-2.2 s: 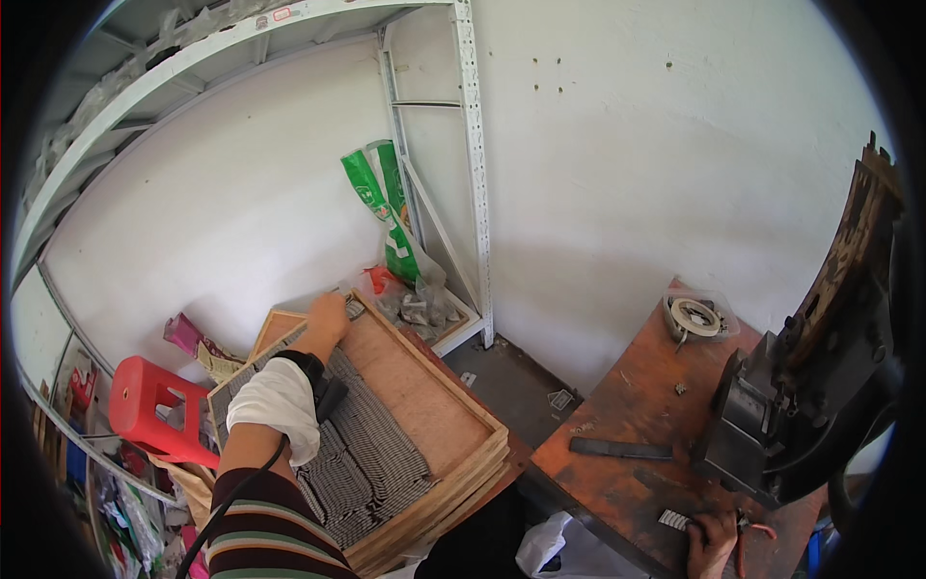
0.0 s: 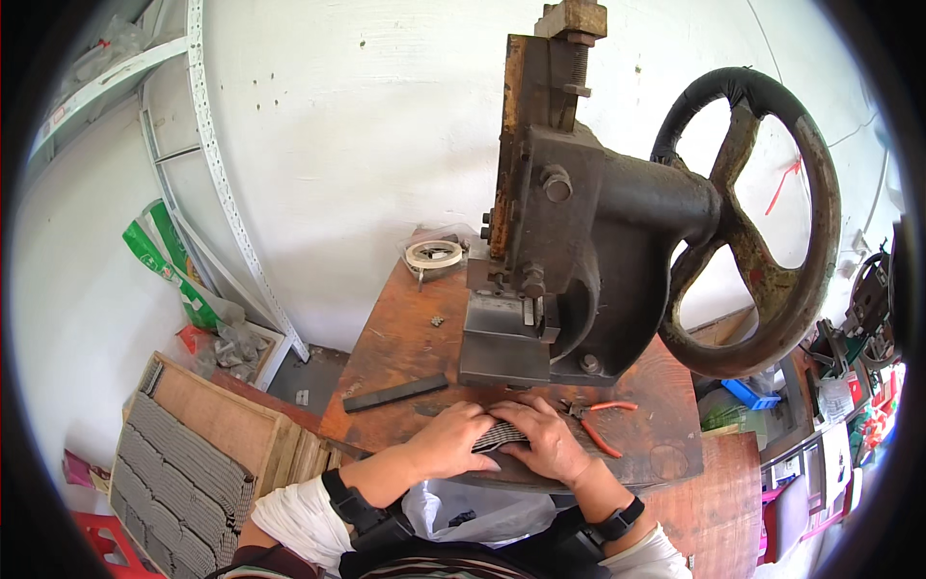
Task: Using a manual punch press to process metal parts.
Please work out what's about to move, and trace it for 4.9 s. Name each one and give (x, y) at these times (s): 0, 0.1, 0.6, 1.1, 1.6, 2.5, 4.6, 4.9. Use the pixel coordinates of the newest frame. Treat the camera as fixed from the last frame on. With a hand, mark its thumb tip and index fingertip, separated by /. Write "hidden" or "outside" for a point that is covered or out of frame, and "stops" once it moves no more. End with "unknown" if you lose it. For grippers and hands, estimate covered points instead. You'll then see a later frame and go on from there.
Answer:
bundle of small metal strips: (499, 436) (498, 434) (491, 414) (505, 311) (499, 301) stops
flat dark metal bar: (395, 392) (395, 392) (395, 392) (395, 392) (401, 396) (484, 307) (472, 308) (481, 307)
left hand: (490, 448)/(493, 429) (486, 451)/(491, 426) (483, 426)/(481, 396) (501, 325)/(496, 298) (406, 414)/(398, 391) (490, 318)/(461, 307) (483, 313)/(421, 280) (495, 313)/(421, 276)
right hand: (505, 447)/(500, 413) (510, 448)/(507, 413) (505, 428)/(509, 396) (535, 330)/(540, 313) (538, 321)/(537, 313) (548, 427)/(553, 418) (808, 84)/(802, 81) (791, 111)/(789, 121)

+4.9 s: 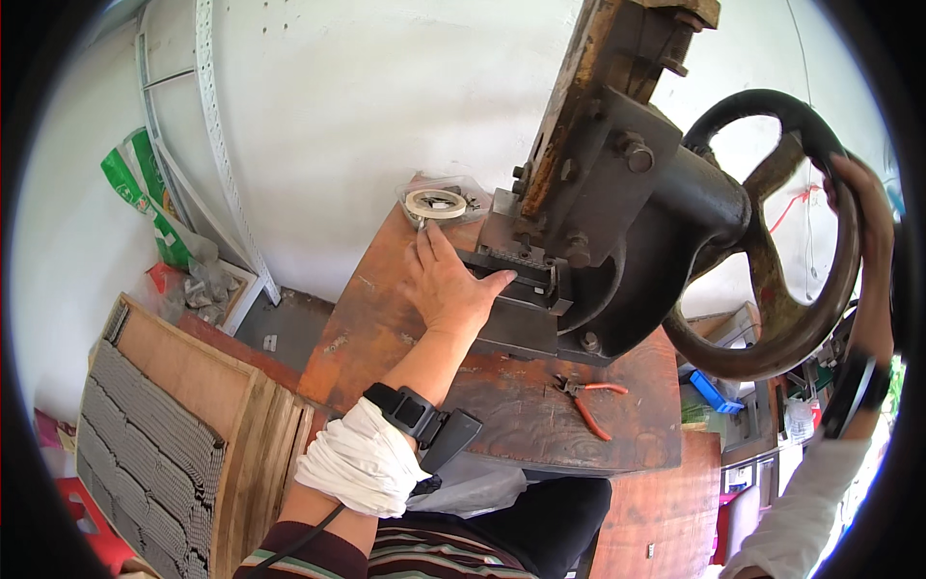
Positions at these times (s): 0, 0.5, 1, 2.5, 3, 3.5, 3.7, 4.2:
flat dark metal bar: (499, 269) (484, 266) (488, 265) (495, 266) (497, 270) (475, 280) (391, 360) (432, 365)
left hand: (503, 277)/(428, 226) (506, 280)/(429, 226) (502, 280)/(429, 227) (502, 276)/(426, 221) (506, 274)/(439, 216) (447, 294)/(407, 258) (396, 364)/(364, 341) (510, 303)/(495, 254)
right hand: (832, 154)/(827, 161) (683, 358)/(720, 338) (782, 344)/(804, 309) unknown

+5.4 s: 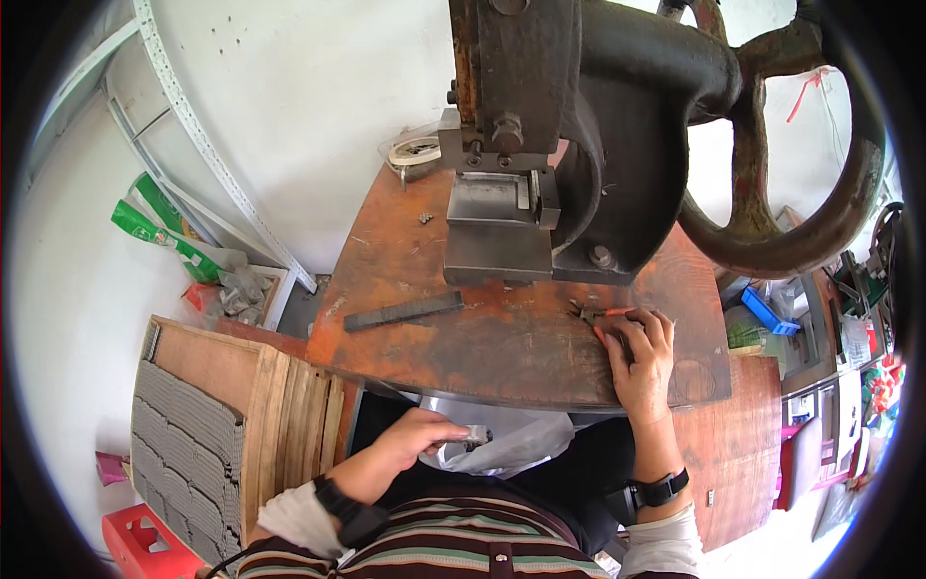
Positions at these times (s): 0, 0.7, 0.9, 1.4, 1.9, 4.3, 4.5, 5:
bundle of small metal strips: (150, 343) (150, 343) (150, 343) (150, 343) (150, 343) (161, 335) (160, 331) (151, 323)
white plastic bag: (499, 440) (492, 442) (495, 443) (488, 447) (487, 452) (482, 425) (482, 425) (483, 434)
left hand: (462, 424)/(457, 438) (445, 435)/(435, 422) (454, 430)/(435, 414) (410, 434)/(419, 428) (413, 436)/(421, 421) (160, 345)/(159, 345) (160, 340)/(161, 342) (153, 325)/(148, 323)
right hand: (615, 339)/(620, 325) (524, 460)/(528, 437) (530, 427)/(547, 404) (578, 411)/(565, 405) (560, 433)/(567, 410) (518, 465)/(513, 445) (518, 472)/(514, 453) (508, 473)/(502, 453)

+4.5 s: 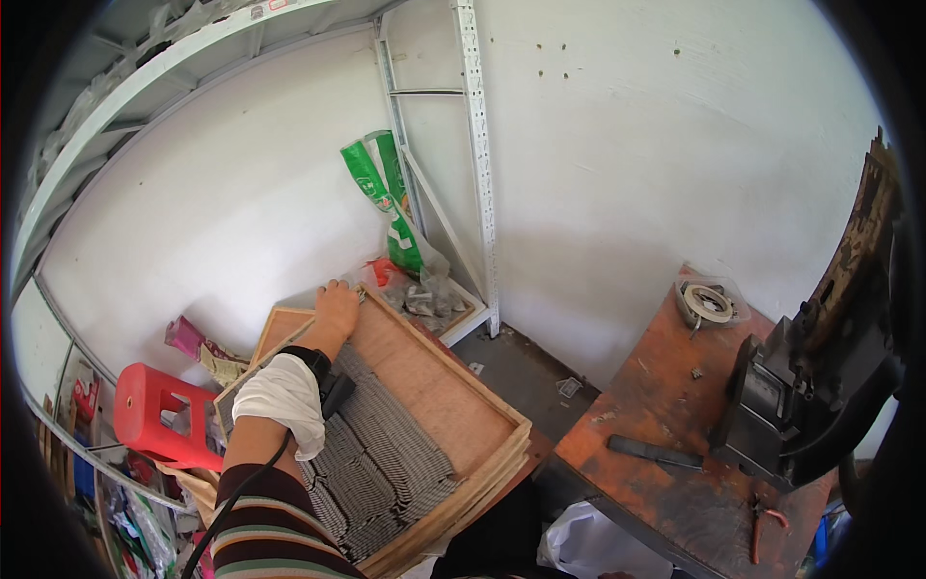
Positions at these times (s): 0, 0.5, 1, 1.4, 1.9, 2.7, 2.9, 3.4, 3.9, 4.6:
bundle of small metal strips: (356, 294) (358, 286) (723, 506) (707, 496) (695, 498) stops
handful of small metal strips: hidden hidden hidden hidden hidden hidden (446, 473) (458, 453) (476, 438) (549, 402)
left hand: (350, 302)/(347, 302) (361, 290)/(353, 282) (682, 501)/(683, 490) (679, 498)/(699, 468) (360, 360)/(350, 358) (424, 407)/(422, 371) (441, 507)/(462, 470) (472, 458)/(475, 434) (485, 443)/(466, 433) (548, 401)/(541, 385)
right hand: outside/(602, 577) outside/(602, 575) (697, 529)/(729, 496) (690, 500)/(710, 468) (697, 502)/(707, 480) (707, 506)/(716, 483) (707, 505)/(716, 484) (705, 504)/(715, 484) (701, 505)/(710, 486) (688, 505)/(700, 486)

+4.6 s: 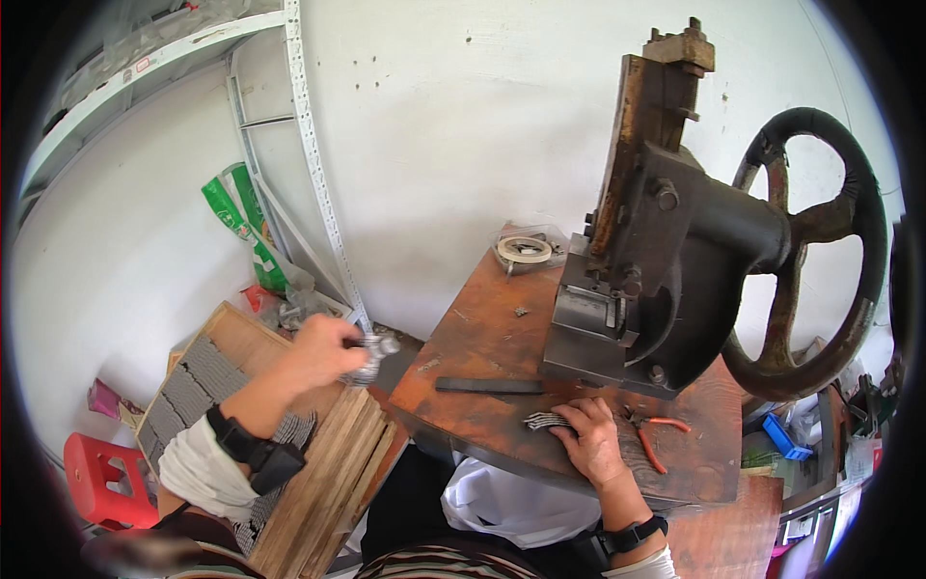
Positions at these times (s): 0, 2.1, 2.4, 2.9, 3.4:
bundle of small metal strips: (546, 421) (548, 422) (551, 421) (541, 419) (591, 312)
left hand: (363, 355)/(360, 346) (539, 440)/(550, 391) (539, 441)/(552, 395) (528, 432)/(532, 396) (580, 323)/(574, 286)
right hand: (554, 431)/(558, 410) (549, 443)/(569, 395) (553, 446)/(575, 403) (556, 435)/(560, 402) (611, 335)/(628, 314)

